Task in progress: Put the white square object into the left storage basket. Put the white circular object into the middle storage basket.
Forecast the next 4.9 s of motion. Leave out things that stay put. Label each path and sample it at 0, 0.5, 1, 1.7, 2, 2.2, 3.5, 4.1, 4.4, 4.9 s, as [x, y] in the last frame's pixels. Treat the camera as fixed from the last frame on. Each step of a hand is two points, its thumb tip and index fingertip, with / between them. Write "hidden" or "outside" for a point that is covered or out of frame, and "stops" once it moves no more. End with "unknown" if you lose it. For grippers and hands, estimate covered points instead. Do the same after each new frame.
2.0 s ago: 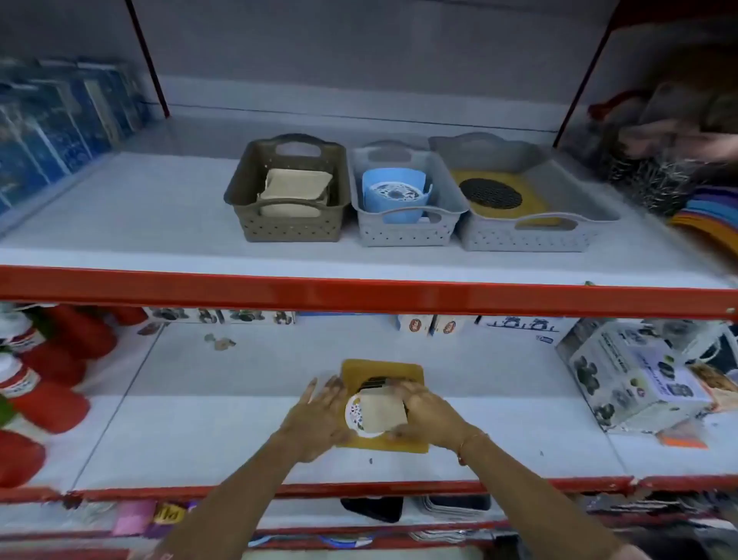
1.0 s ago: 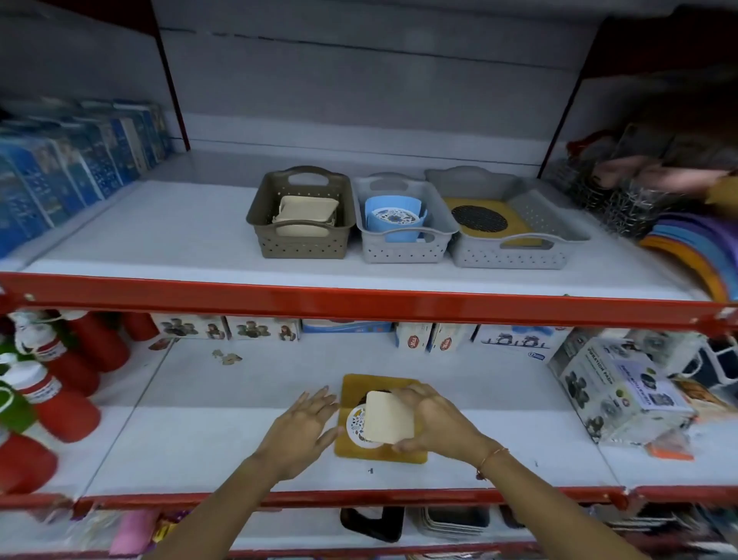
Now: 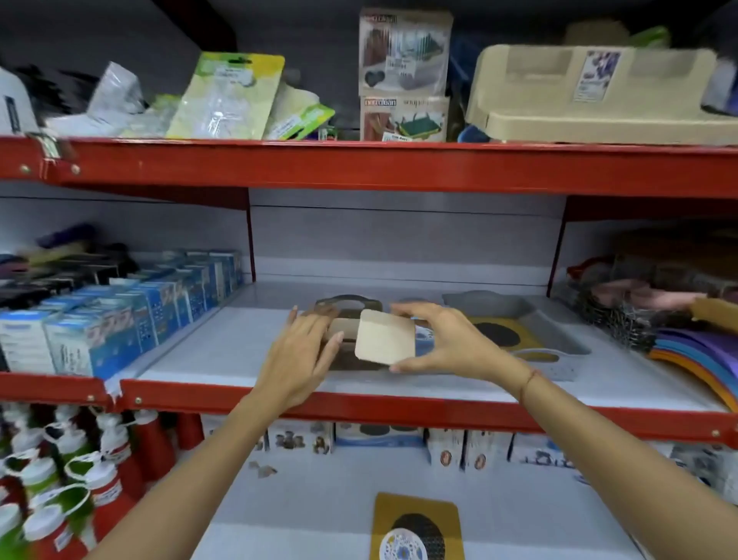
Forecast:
cream square cover: [385, 337] [358, 319] [341, 330] stops
white round perforated strainer: [402, 547] [402, 547] [402, 547] [402, 547] [402, 547] [402, 547] [449, 509] [467, 349] [446, 317] [418, 327]
left hand: [339, 332]/[336, 313] [336, 333]/[322, 306] [337, 334]/[322, 309] [385, 408]/[391, 373] [404, 500]/[405, 469] [387, 551]/[370, 542] [404, 508]/[403, 491] [413, 352]/[411, 328] [410, 342]/[390, 320] [405, 344]/[386, 331]
right hand: [391, 367]/[391, 304] [358, 334]/[363, 307] [350, 336]/[346, 327] [422, 364]/[412, 356] [437, 466]/[430, 462] [432, 534]/[430, 510] [441, 539]/[450, 471] [456, 377]/[474, 319] [434, 330]/[455, 294] [415, 332]/[423, 334]

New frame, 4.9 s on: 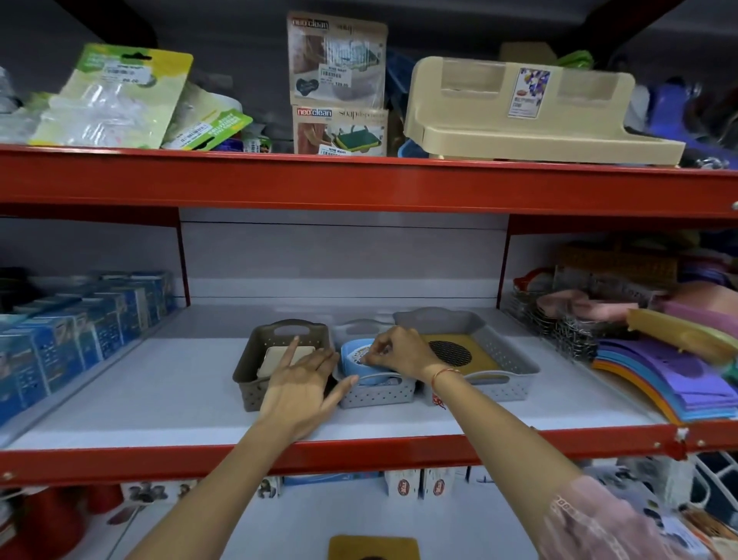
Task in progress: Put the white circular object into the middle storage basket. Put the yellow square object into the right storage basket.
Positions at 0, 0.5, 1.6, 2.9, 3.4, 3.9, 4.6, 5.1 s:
yellow square mat with black mesh: [372, 552] [372, 552] [372, 552] outside [410, 479] [453, 342] [459, 343] [453, 347]
left hand: [350, 377]/[330, 361] [338, 358]/[331, 339] outside outside outside/[325, 459] [445, 392]/[419, 358] [443, 346]/[422, 356] [435, 370]/[424, 362]
right hand: [362, 360]/[372, 360] [375, 339]/[374, 340] outside outside outside/[478, 468] [499, 398]/[492, 352] [493, 352]/[482, 339] [489, 368]/[487, 363]

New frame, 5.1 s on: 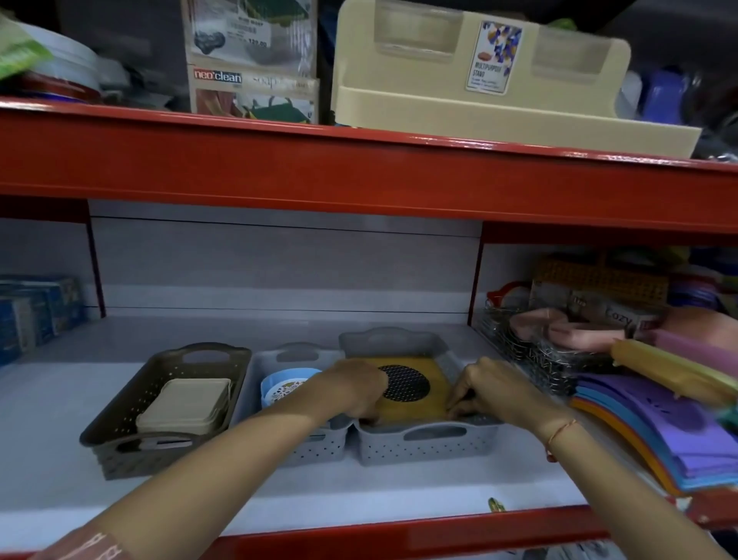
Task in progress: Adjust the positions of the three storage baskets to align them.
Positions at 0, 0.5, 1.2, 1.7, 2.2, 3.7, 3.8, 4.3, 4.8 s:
brown storage basket: [171, 411] [171, 411] [171, 411] [171, 411] [176, 416] [159, 418] [154, 429] [127, 464] [133, 464]
small light gray storage basket: [293, 405] [293, 405] [293, 405] [293, 405] [293, 405] [274, 416] [270, 427] [269, 457] [276, 458]
left hand: [378, 414]/[363, 405] [308, 318]/[306, 334] [289, 315]/[268, 360] [231, 287]/[220, 321] [161, 317]/[179, 375] [193, 449]/[211, 444] [189, 461]/[210, 451] [161, 515]/[193, 492] [164, 514]/[196, 489]
right hand: [445, 413]/[443, 405] [364, 324]/[357, 320] [306, 344]/[325, 342] [267, 310]/[276, 317] [182, 344]/[184, 375] [227, 454]/[234, 452] [222, 467]/[228, 454] [211, 504]/[210, 486] [216, 517]/[215, 503]

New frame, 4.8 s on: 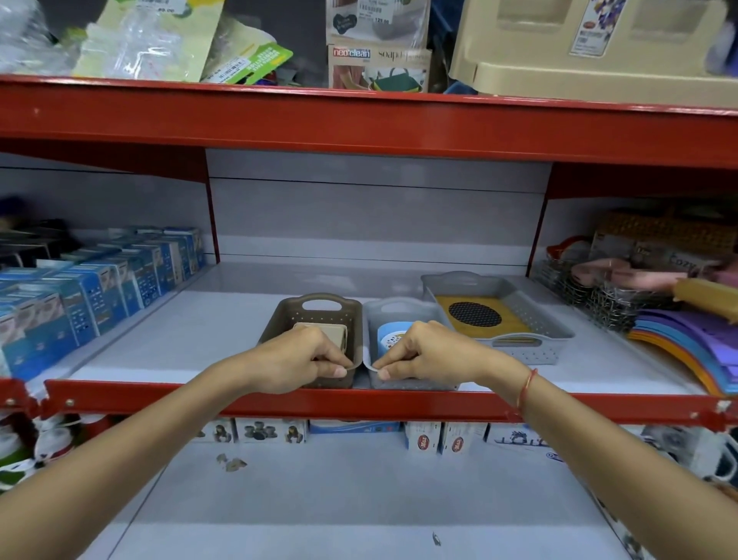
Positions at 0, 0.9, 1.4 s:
brown storage basket: [312, 343] [317, 349] [317, 359]
large gray storage basket: [494, 319] [507, 336] [518, 343]
left hand: [345, 369]/[356, 360] [371, 376]/[353, 385] [376, 390]/[357, 403]
right hand: [380, 372]/[372, 368] [477, 362]/[481, 373] [495, 374]/[490, 384]

